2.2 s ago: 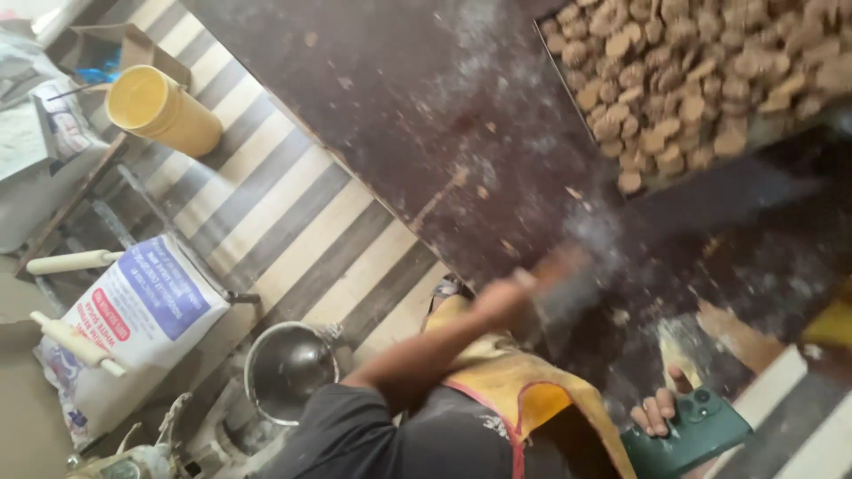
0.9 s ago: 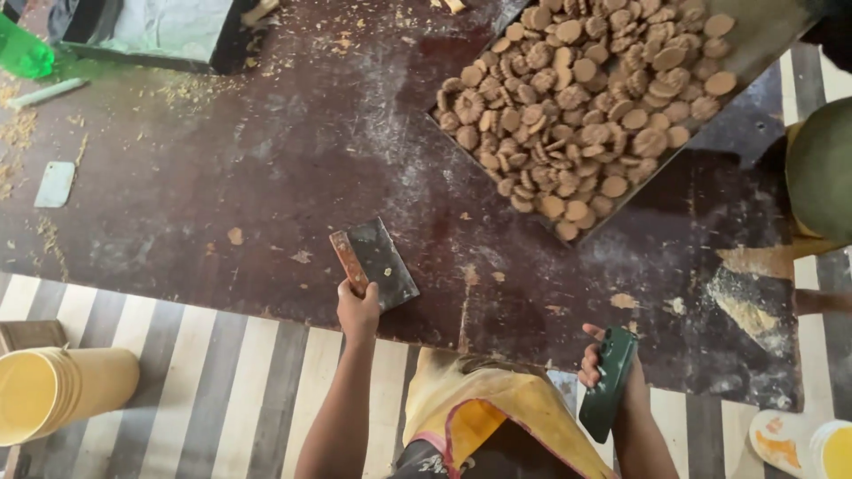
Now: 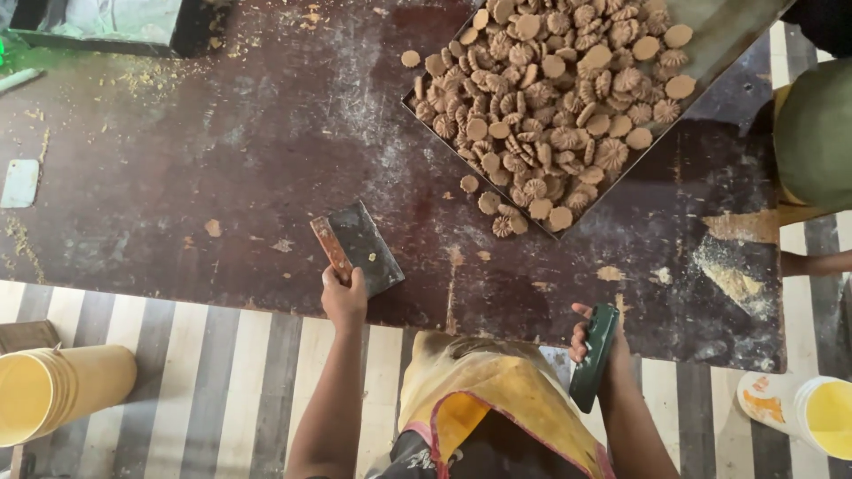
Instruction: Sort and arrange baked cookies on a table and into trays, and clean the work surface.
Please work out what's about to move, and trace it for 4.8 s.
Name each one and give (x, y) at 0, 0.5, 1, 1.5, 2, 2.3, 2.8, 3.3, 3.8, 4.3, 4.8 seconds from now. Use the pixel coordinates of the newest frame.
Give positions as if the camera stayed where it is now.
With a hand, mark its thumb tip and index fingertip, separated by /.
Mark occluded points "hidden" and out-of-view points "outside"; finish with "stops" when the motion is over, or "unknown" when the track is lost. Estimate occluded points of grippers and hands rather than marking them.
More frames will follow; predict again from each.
smartphone in dark green case: (594, 357) (591, 358) (587, 356) (584, 354) (590, 329) (557, 293) (357, 284) (187, 238) (179, 185) stops
pile of round brown cookies: (546, 106) (546, 106) (546, 106) (546, 106) (546, 106) (546, 106) (546, 106) (546, 106) (546, 106) (543, 133) (507, 147)
left hand: (357, 269)/(339, 266) (357, 270)/(338, 266) (357, 269)/(339, 265) (355, 272)/(338, 268) (377, 283)/(348, 275) (500, 306)/(487, 291) (346, 289)/(343, 286) (180, 238)/(172, 241) (342, 131)/(343, 120) outside (562, 4)/outside
right hand: (618, 312)/(578, 308) (612, 312)/(576, 309) (608, 313)/(574, 312) (603, 310)/(573, 312) (607, 283)/(577, 289) (579, 251)/(563, 254) (500, 264)/(492, 258) (506, 277)/(518, 268) (535, 166)/(558, 143) (611, 32)/(644, 12) (556, 41)/(582, 31)

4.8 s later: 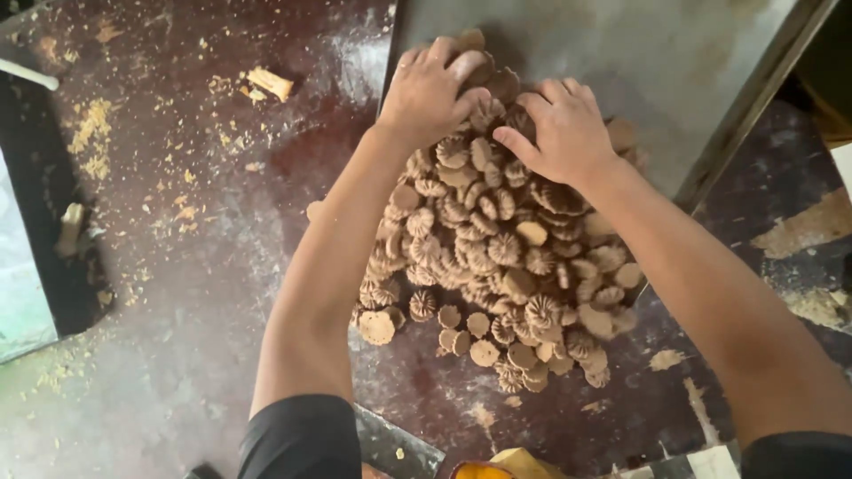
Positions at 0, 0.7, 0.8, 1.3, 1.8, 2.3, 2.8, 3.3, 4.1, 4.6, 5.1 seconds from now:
pile of round brown cookies: (495, 233) (496, 274) (498, 283) (488, 283) (487, 286) (481, 295) (475, 302) (472, 303) (470, 312) (455, 314) (452, 308)
left hand: (484, 94)/(476, 58) (440, 256)/(438, 214) (430, 277)/(427, 237) (466, 191)/(456, 155) (477, 249)/(460, 218) (432, 314)/(428, 272) (469, 204)/(454, 168) (456, 207)/(440, 187) (485, 254)/(470, 221) (487, 275)/(479, 224) (477, 280)/(471, 245)
right hand: (500, 135)/(524, 98) (437, 274)/(456, 226) (434, 298)/(447, 246) (571, 234)/(602, 204) (499, 266)/(525, 230) (531, 309)/(541, 279) (604, 253)/(640, 239) (612, 246)/(648, 241) (591, 254)/(634, 219) (553, 266)/(576, 227) (508, 270)/(527, 234)

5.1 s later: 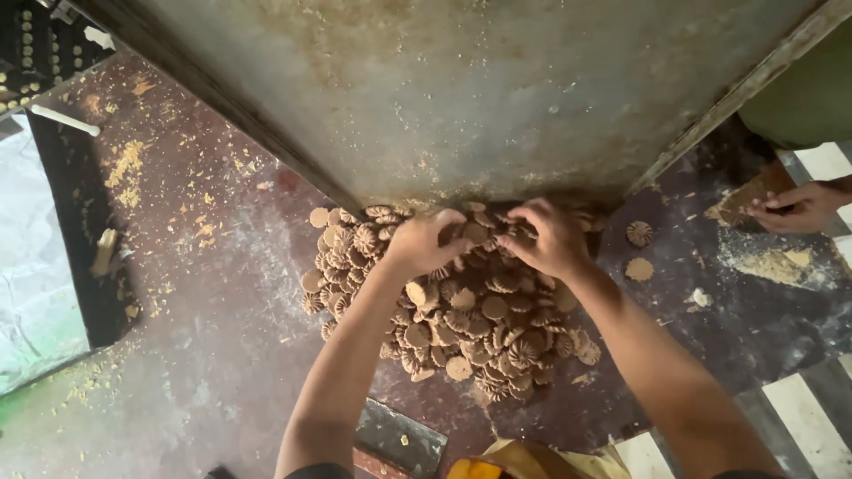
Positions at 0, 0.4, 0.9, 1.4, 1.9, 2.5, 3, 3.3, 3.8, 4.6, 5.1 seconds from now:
metal dough scraper with wooden handle: (399, 439) (399, 439) (399, 439) (399, 439) (399, 439) (399, 439) (399, 439) (399, 439) (399, 439) (399, 439) (354, 449)
pile of round brown cookies: (455, 295) (454, 296) (446, 302) (448, 301) (440, 297) (442, 309) (448, 298) (439, 298) (437, 283) (410, 287) (410, 287)
left hand: (471, 249)/(463, 223) (471, 265)/(466, 226) (438, 313)/(437, 272) (367, 218)/(330, 183) (363, 222)/(343, 187) (345, 205)/(328, 182) (360, 218)/(348, 197) (351, 235)/(340, 214) (315, 290)/(287, 269) (335, 423)/(295, 415) (348, 450)/(330, 452)
right hand: (498, 242)/(511, 210) (483, 271)/(496, 215) (484, 284)/(488, 239) (444, 247)/(459, 193) (431, 211)/(439, 170) (372, 209)/(371, 166) (368, 205)/(372, 176) (362, 225)/(367, 201) (523, 171)/(525, 144) (544, 168)/(543, 154) (567, 164)/(567, 152)

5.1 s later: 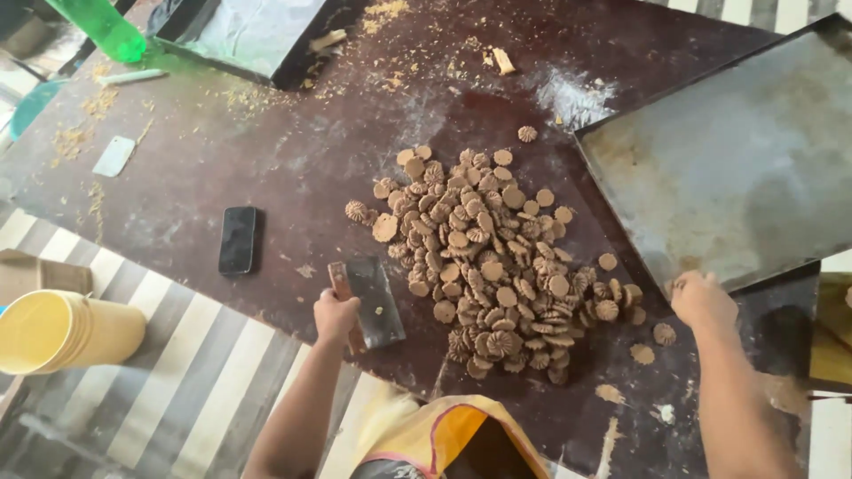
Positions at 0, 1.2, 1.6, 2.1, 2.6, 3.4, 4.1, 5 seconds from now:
metal dough scraper with wooden handle: (366, 303) (293, 223) (275, 243) (242, 219) (172, 195) (168, 203) stops
pile of round brown cookies: (493, 259) (493, 259) (493, 259) (493, 259) (493, 259) (484, 258) (485, 248) (442, 245)
left hand: (356, 302)/(341, 293) (274, 219)/(275, 218) (260, 237)/(264, 231) (209, 214)/(210, 211) (159, 203)/(150, 196) (412, 230)/(435, 201) (400, 231)/(432, 201) (335, 237)/(339, 219)
right hand: (675, 288)/(681, 282) (367, 250)/(368, 233) (283, 257)/(278, 247) (421, 379)/(422, 370) (408, 374)/(420, 358) (430, 237)/(461, 198) (421, 230)/(446, 198) (375, 292)/(391, 266)

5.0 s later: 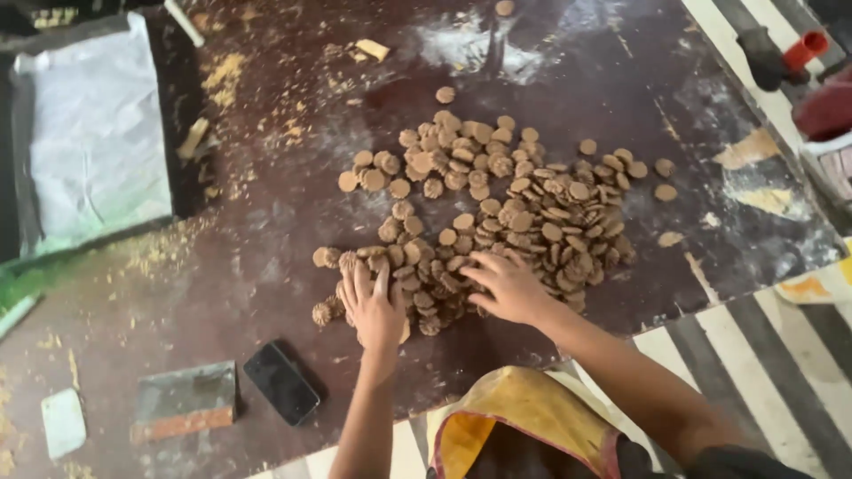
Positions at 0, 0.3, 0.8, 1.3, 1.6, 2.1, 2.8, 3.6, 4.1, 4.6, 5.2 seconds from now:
pile of round brown cookies: (493, 220) (492, 215) (507, 209) (515, 224) (520, 203) (512, 199) (504, 218) stops
small stack of brown cookies: hidden hidden hidden hidden hidden hidden hidden (600, 283) (579, 304) (528, 332) (470, 352)
left hand: (401, 286)/(391, 269) (512, 280)/(510, 262) (562, 219)/(549, 186) (574, 207)/(551, 167) (588, 241)/(579, 205) (528, 266)/(511, 254) (516, 273)/(507, 250) (617, 309)/(601, 268) (588, 326)/(579, 296) (486, 372)/(469, 346) (450, 351)/(453, 347)
right hand: (473, 300)/(466, 270) (555, 274)/(555, 241) (569, 231)/(563, 197) (576, 205)/(563, 181) (604, 243)/(591, 212) (613, 255)/(601, 227) (595, 280)/(581, 267) (615, 291)/(593, 269) (583, 303)/(565, 293) (528, 347)/(514, 326) (469, 364)/(463, 339)

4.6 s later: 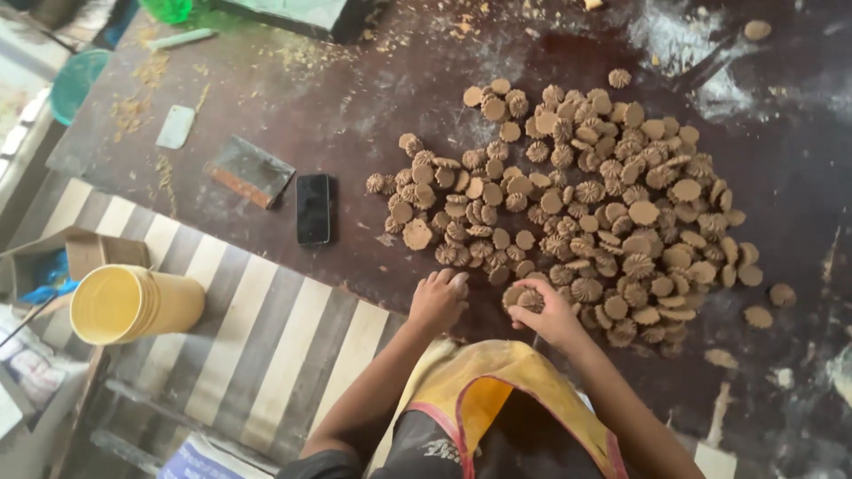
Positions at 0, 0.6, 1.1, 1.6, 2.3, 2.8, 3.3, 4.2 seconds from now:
small stack of brown cookies: (524, 301) (464, 276) (454, 281) (454, 281) (454, 281) hidden hidden hidden
small stack of brown cookies: hidden hidden hidden hidden (509, 261) (471, 271) (462, 262) (457, 267)
left hand: (466, 304)/(467, 275) (448, 262)/(453, 261) (423, 257)/(430, 249) (420, 270)/(421, 254) (410, 228)/(417, 203) (425, 262)/(428, 227) (457, 273)/(468, 246) (441, 279)/(455, 252)
right hand: (514, 308)/(516, 286) (455, 280)/(465, 258) (463, 283)/(475, 262) (478, 250)/(491, 232) (506, 260)/(514, 246) (482, 272)/(471, 257) (477, 267)/(471, 256) (453, 269)/(456, 259)

